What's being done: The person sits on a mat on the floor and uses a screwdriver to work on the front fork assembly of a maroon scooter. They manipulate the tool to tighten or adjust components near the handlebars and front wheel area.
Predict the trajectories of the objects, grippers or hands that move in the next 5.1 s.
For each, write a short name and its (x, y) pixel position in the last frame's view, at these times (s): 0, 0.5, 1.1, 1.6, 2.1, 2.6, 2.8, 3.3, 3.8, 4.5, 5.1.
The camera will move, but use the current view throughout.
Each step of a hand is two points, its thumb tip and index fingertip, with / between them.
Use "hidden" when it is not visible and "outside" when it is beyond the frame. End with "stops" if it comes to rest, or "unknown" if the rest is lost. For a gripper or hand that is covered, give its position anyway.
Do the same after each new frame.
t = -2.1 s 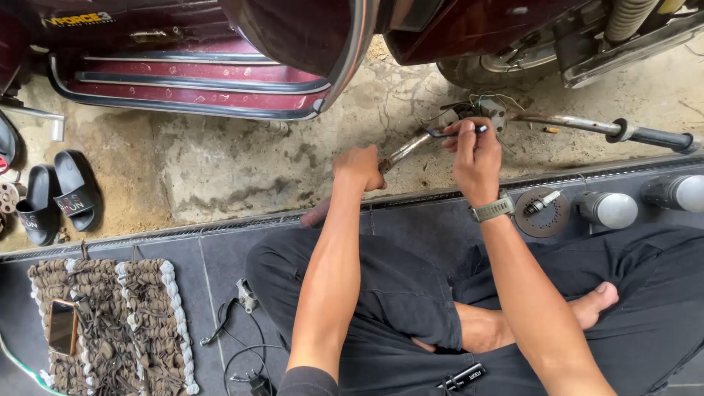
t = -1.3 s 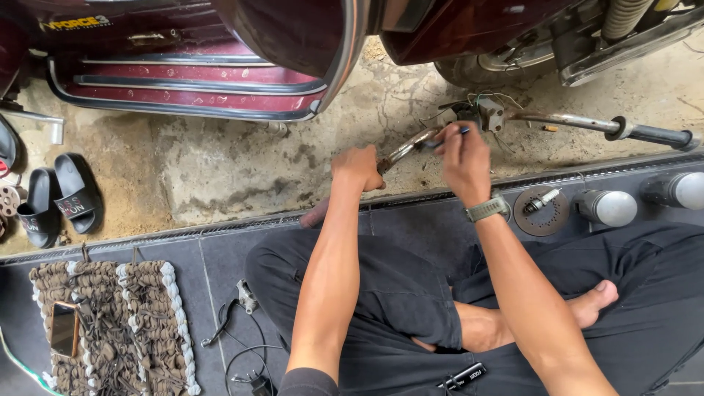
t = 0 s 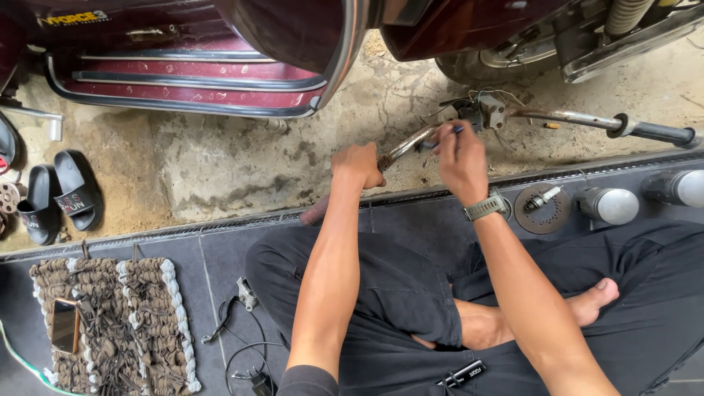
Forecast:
right hand: (450, 129)/(438, 132) (458, 124)/(444, 127) (464, 123)/(445, 132) (456, 125)/(441, 136) (454, 125)/(441, 135) (446, 132)/(437, 137) (451, 128)/(441, 133) (447, 130)/(440, 133) (459, 126)/(447, 129) (450, 130)/(443, 132) (450, 128)/(442, 132)

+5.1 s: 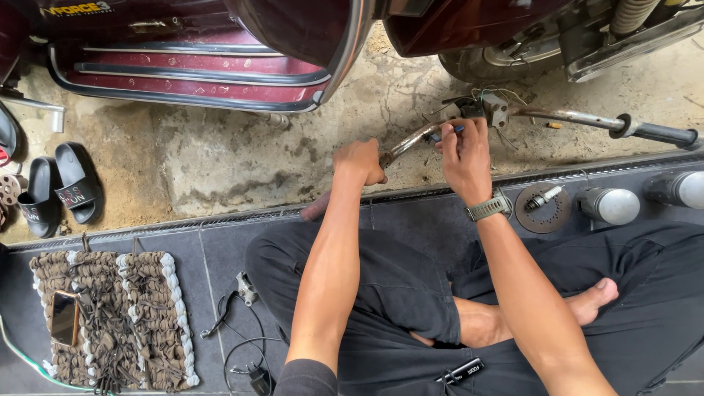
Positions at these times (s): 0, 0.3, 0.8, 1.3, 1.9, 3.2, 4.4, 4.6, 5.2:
small blue-handled wire brush: (444, 134) (443, 133) (445, 135) (444, 133) (447, 132) (444, 134) (437, 149) (438, 159) (437, 171)
right hand: (453, 125)/(445, 129) (454, 124)/(447, 126) (455, 127)/(446, 129) (456, 125)/(446, 126) (462, 125)/(450, 126) (457, 125)/(446, 128) (450, 138)/(445, 136) (450, 148)/(451, 145) (446, 171)/(444, 162)

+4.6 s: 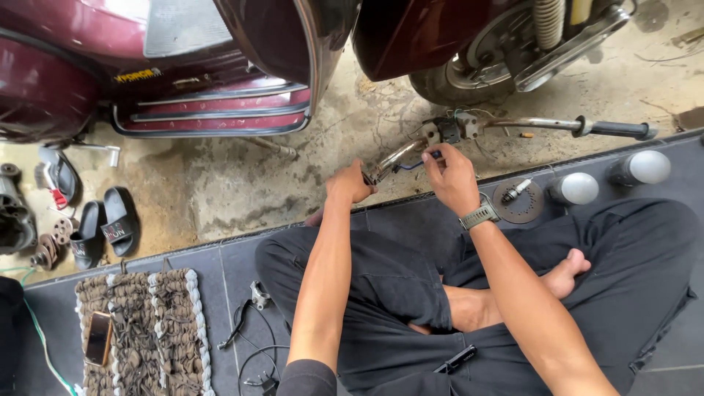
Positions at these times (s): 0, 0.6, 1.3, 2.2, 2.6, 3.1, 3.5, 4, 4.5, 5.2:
small blue-handled wire brush: (419, 163) (420, 174) (417, 173) (410, 177) (408, 177) (411, 173) stops
right hand: (427, 152)/(429, 151) (427, 172)/(426, 167) (425, 169)/(424, 165) (420, 171)/(419, 167) (421, 172)/(420, 166) (425, 168)/(423, 164) (424, 169)/(422, 164) (424, 166)/(421, 161) stops

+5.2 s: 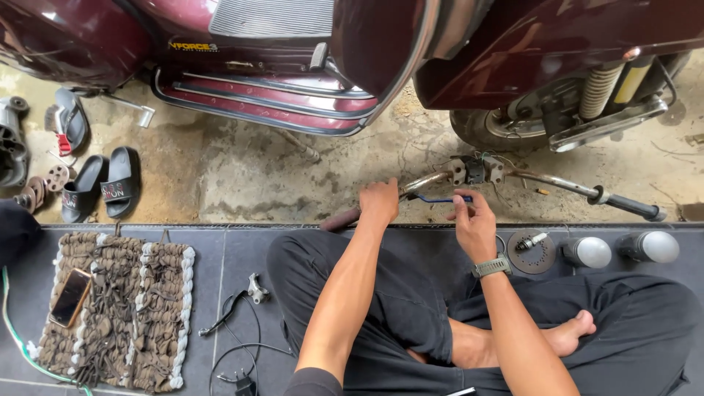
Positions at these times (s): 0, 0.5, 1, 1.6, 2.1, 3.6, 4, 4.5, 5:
small blue-handled wire brush: (440, 199) (436, 201) (439, 201) (441, 197) (445, 196) (429, 199) (411, 205) (418, 197) (413, 207)
left hand: (391, 203)/(389, 190) (402, 203)/(392, 189) (406, 201)/(391, 186) (393, 202)/(391, 188) stops
right hand: (458, 198)/(454, 194) (450, 199)/(447, 194) (456, 198)/(453, 195) (454, 196)/(453, 193) (460, 194)/(458, 192) (435, 213)/(433, 206) (421, 217)/(418, 214) (427, 210)/(424, 205) (422, 223)/(416, 213)

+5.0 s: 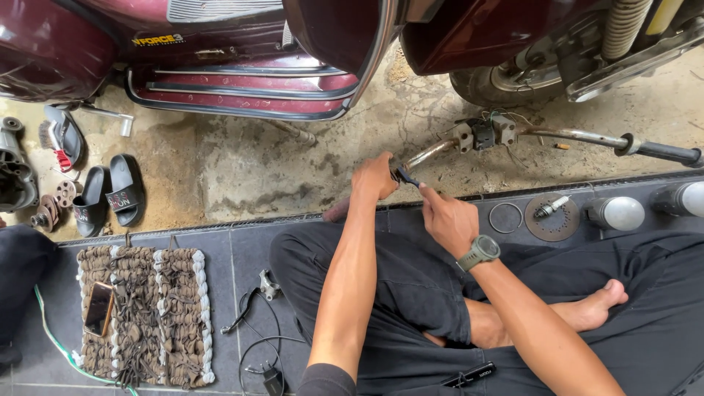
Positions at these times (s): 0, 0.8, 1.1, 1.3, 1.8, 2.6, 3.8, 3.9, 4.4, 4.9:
small blue-handled wire brush: (417, 184) (412, 181) (412, 181) (411, 168) (421, 165) (426, 168) (415, 192) (414, 191) (421, 191) (422, 189)
left hand: (396, 184)/(389, 158) (398, 185)/(386, 154) (399, 187)/(385, 154) (400, 187)/(385, 154) (393, 185)/(386, 154) (395, 188)/(385, 157) (395, 191)/(385, 172) stops
right hand: (428, 199)/(421, 190) (422, 197)/(416, 187) (421, 196)/(414, 186) (422, 183)/(415, 171) (431, 182)/(425, 170) (439, 180)/(432, 175) (428, 196)/(426, 199) (428, 193)/(425, 194) (435, 193)/(429, 193) (437, 191)/(430, 191)

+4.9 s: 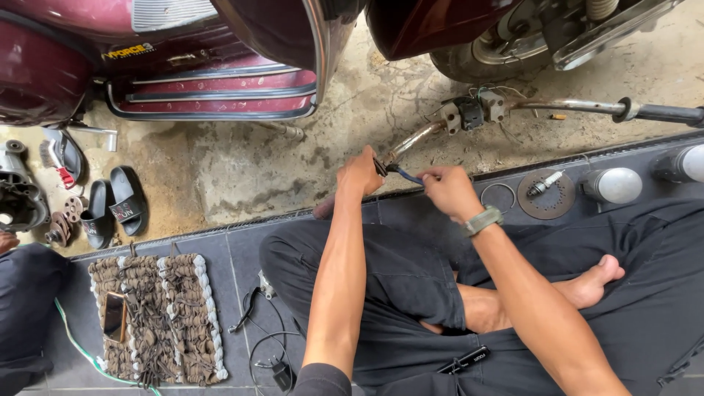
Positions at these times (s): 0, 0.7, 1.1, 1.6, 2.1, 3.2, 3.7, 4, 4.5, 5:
small blue-handled wire brush: (410, 177) (418, 174) (422, 168) (454, 147) (421, 169) (423, 159) (436, 159) (424, 158) (428, 153) (422, 151)
left hand: (384, 182)/(373, 162) (386, 177)/(372, 159) (386, 177)/(370, 154) (377, 145)/(374, 143) (382, 146)/(378, 148) (369, 145)/(368, 146) (364, 137)/(364, 135) (372, 136)/(368, 140) (353, 128)/(359, 128) (359, 142)/(358, 143)
right hand: (425, 178)/(419, 178) (431, 178)/(426, 177) (437, 172)/(430, 169) (464, 161)/(462, 153) (434, 181)/(432, 172) (439, 164)/(438, 174) (460, 160)/(452, 157) (439, 162)/(435, 157) (437, 158)/(428, 153) (438, 156)/(435, 151)

